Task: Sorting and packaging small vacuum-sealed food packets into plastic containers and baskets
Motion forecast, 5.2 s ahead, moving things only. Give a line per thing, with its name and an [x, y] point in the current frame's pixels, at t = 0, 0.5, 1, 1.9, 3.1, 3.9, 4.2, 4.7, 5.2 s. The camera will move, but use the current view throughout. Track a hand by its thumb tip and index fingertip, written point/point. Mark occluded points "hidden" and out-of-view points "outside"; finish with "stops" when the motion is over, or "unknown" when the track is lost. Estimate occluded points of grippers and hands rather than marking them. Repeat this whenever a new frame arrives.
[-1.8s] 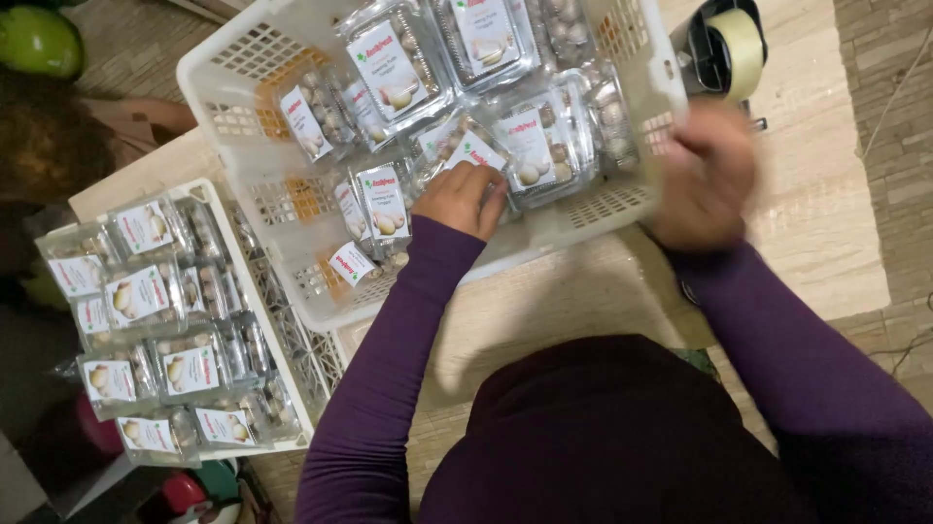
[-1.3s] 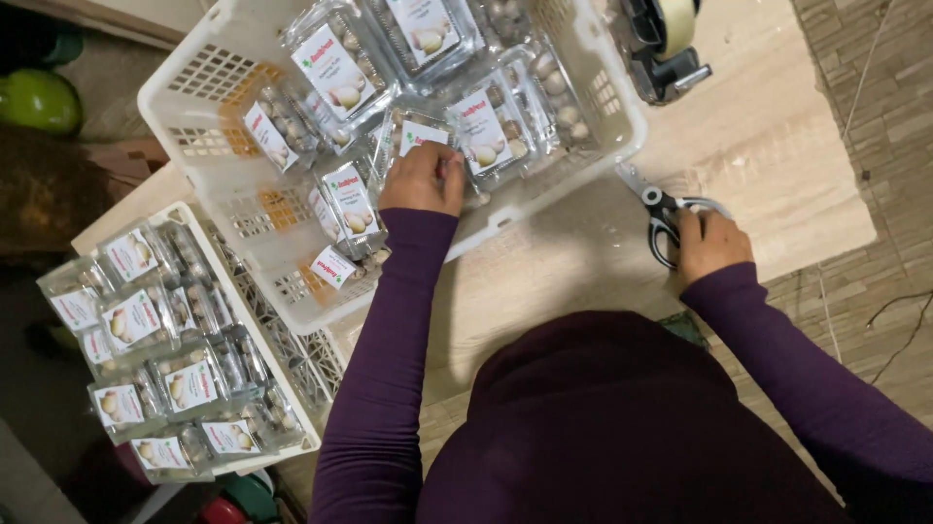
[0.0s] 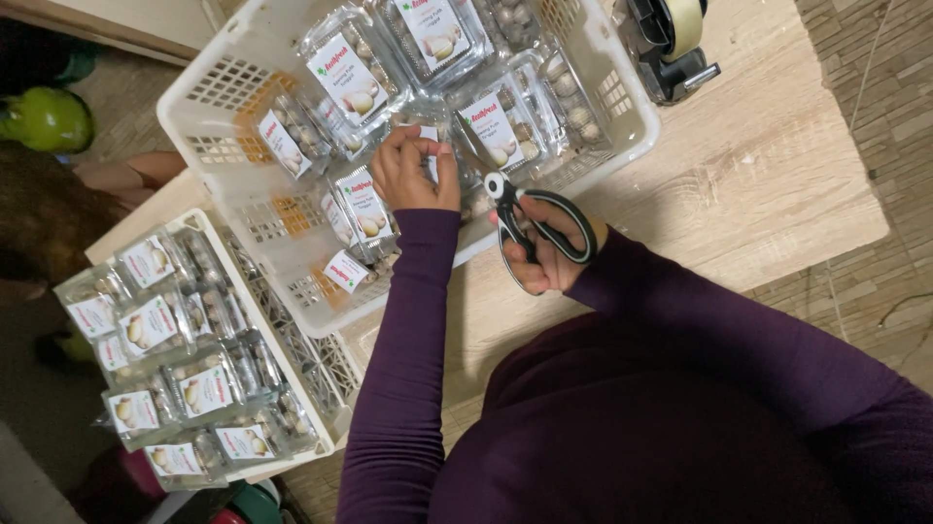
black and white scissors: [513, 204] [493, 181] [469, 173] [452, 162] [649, 253] [543, 272] stops
clear labeled garlic pack: [424, 148] [427, 154] [414, 158] [405, 163] [406, 161] [408, 159] [404, 160] [409, 159] [413, 156]
right hand: [524, 193]/[506, 217] [516, 167]/[492, 196] [504, 159]/[480, 187] [498, 118]/[490, 163] [680, 276]/[663, 235] [458, 124]/[453, 121] [454, 126]/[437, 121] [437, 115]/[438, 120] [447, 113]/[455, 121]

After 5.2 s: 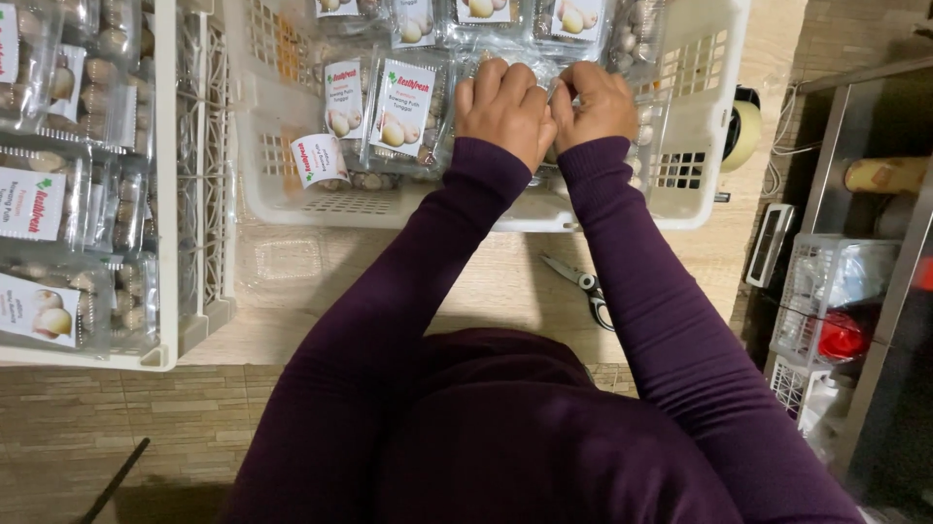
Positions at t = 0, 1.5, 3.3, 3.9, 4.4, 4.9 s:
clear labeled garlic pack: [510, 96] [515, 102] [512, 119] [508, 126] stops
left hand: [539, 109]/[530, 111] [544, 117]/[537, 116] [539, 59]/[549, 46] unknown

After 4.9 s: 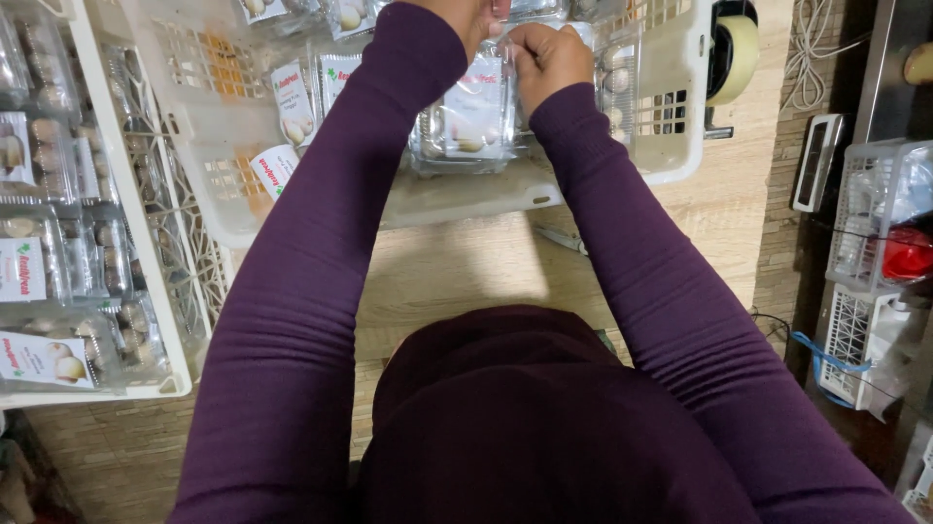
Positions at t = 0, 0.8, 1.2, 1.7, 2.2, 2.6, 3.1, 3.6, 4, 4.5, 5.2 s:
clear labeled garlic pack: [466, 102] [470, 112] [472, 111] [466, 114] [473, 112] [478, 109] [467, 81] [456, 79] [448, 79] [446, 73] [461, 76]
right hand: [519, 49]/[504, 54] [506, 34]/[504, 37] [510, 42]/[507, 42] [525, 29]/[521, 35] [509, 39]/[506, 45] [515, 36]/[512, 44] [527, 37]/[522, 34] [525, 53]/[530, 56] [524, 68]/[521, 70] [521, 74]/[525, 56] [527, 65]/[513, 38]

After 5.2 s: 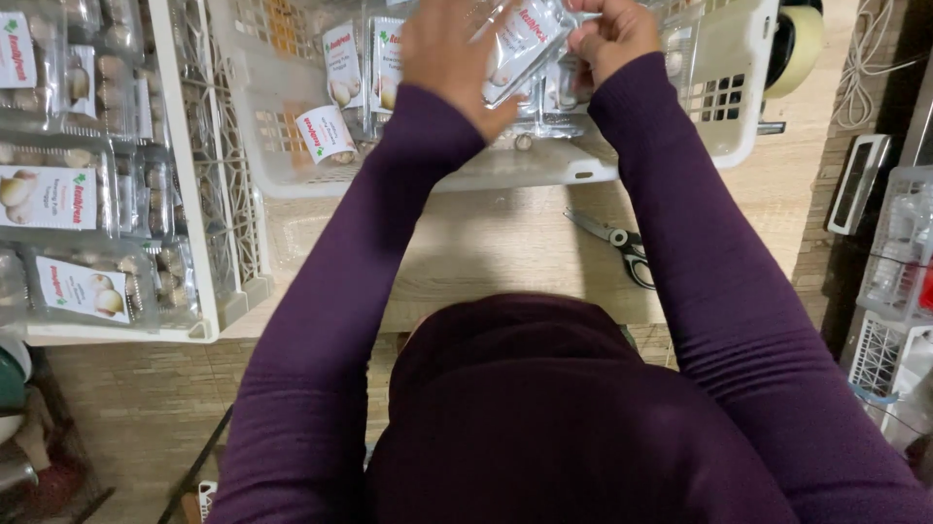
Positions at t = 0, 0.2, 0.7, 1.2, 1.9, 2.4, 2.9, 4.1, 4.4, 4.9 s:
clear labeled garlic pack: [513, 44] [521, 31] [514, 48] [511, 48] [511, 52] [566, 63] [564, 218] [553, 293] [545, 280] [529, 265]
left hand: [510, 90]/[517, 6] [529, 107]/[551, 9] [542, 87]/outside [541, 95]/outside [476, 54]/outside [514, 90]/[502, 75] [565, 249]/[520, 160] [565, 314]/[505, 240] [546, 293]/[504, 227] [538, 286]/[487, 212]
right hand: [579, 40]/[568, 11] [583, 38]/[581, 8] [556, 67]/[555, 31] [557, 69]/[558, 59] [556, 49]/[561, 42] [625, 1]/[636, 6] [655, 182]/[638, 180] [626, 255]/[628, 249] [637, 271]/[641, 237] [613, 305]/[618, 303]

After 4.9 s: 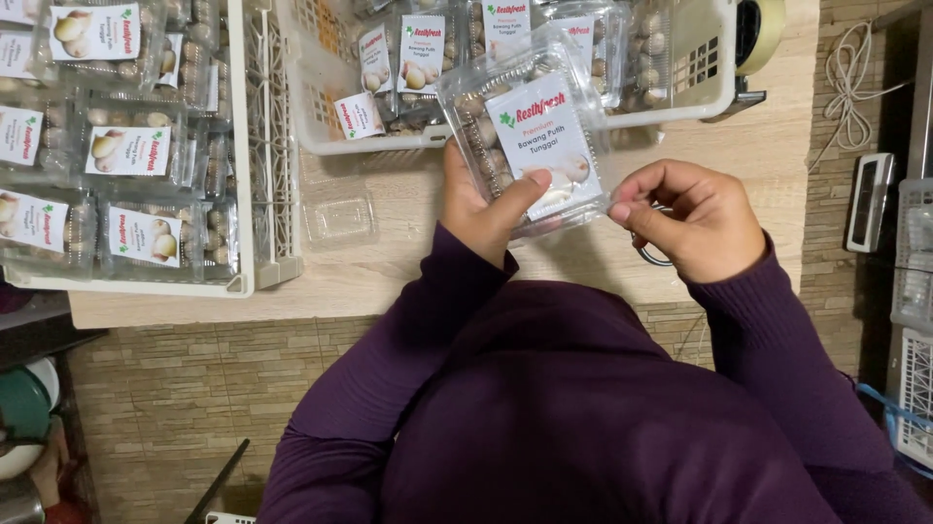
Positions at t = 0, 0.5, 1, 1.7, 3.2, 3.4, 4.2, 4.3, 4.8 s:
clear labeled garlic pack: [532, 141] [583, 195] [580, 204] [584, 166] [504, 31] stops
left hand: [542, 176]/[496, 129] [577, 229]/[542, 157] [579, 242]/[551, 167] [559, 174]/[550, 122] [411, 13]/outside [644, 155]/[652, 143] [714, 107]/[705, 95] [711, 113]/[700, 100] [708, 119]/[696, 104]
right hand: [613, 210]/[618, 207] [634, 110]/[628, 96] [579, 121]/[580, 119] [613, 65]/[612, 63] [725, 15]/outside [788, 94]/[790, 78] [754, 143]/[744, 149] [746, 162]/[733, 167] [732, 180]/[722, 184]

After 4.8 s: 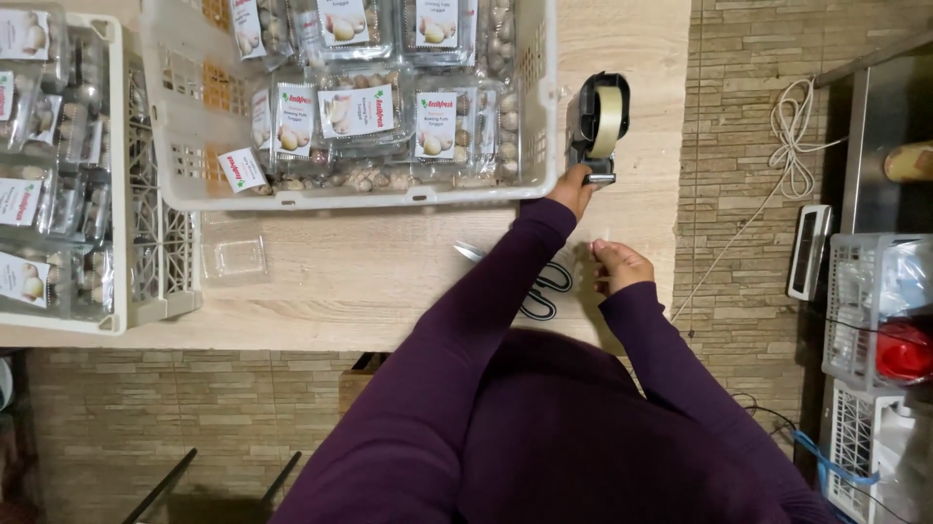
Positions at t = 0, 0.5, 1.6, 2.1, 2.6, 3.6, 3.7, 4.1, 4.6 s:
strip of clear tape: [601, 215] [592, 218] [519, 206] [386, 105] [380, 82] [402, 63] stops
left hand: [598, 183]/[589, 167] [593, 193]/[590, 189] [508, 181]/[499, 169] [369, 67]/[364, 70] [347, 47]/[345, 44] [376, 37]/[377, 35] stops
right hand: [597, 248]/[590, 250] [598, 243]/[593, 244] [527, 236]/[526, 230] [399, 143]/[402, 155] [405, 110]/[413, 116] [421, 89]/[428, 85] [419, 89]/[426, 88] stops

